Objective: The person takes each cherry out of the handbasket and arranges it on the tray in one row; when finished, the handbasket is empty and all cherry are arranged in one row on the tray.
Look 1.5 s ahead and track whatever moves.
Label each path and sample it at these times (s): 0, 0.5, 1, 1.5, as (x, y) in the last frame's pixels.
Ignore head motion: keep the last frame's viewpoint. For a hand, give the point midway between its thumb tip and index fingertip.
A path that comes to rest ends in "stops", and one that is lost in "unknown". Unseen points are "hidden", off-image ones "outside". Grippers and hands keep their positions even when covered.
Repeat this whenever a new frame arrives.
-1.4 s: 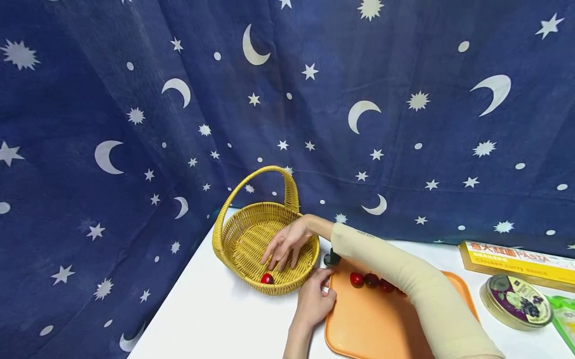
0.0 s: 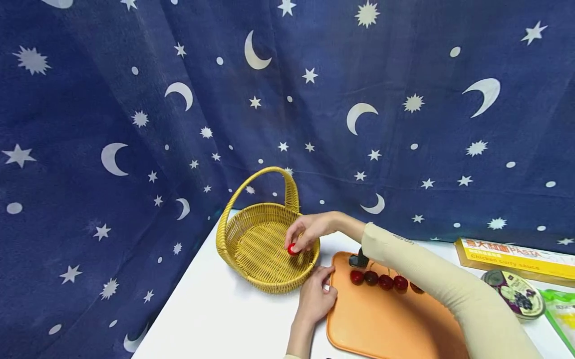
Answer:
bright red cherry: (293, 249) (394, 241) (424, 268) (431, 269)
right hand: (294, 251) (391, 246) (423, 271) (428, 272)

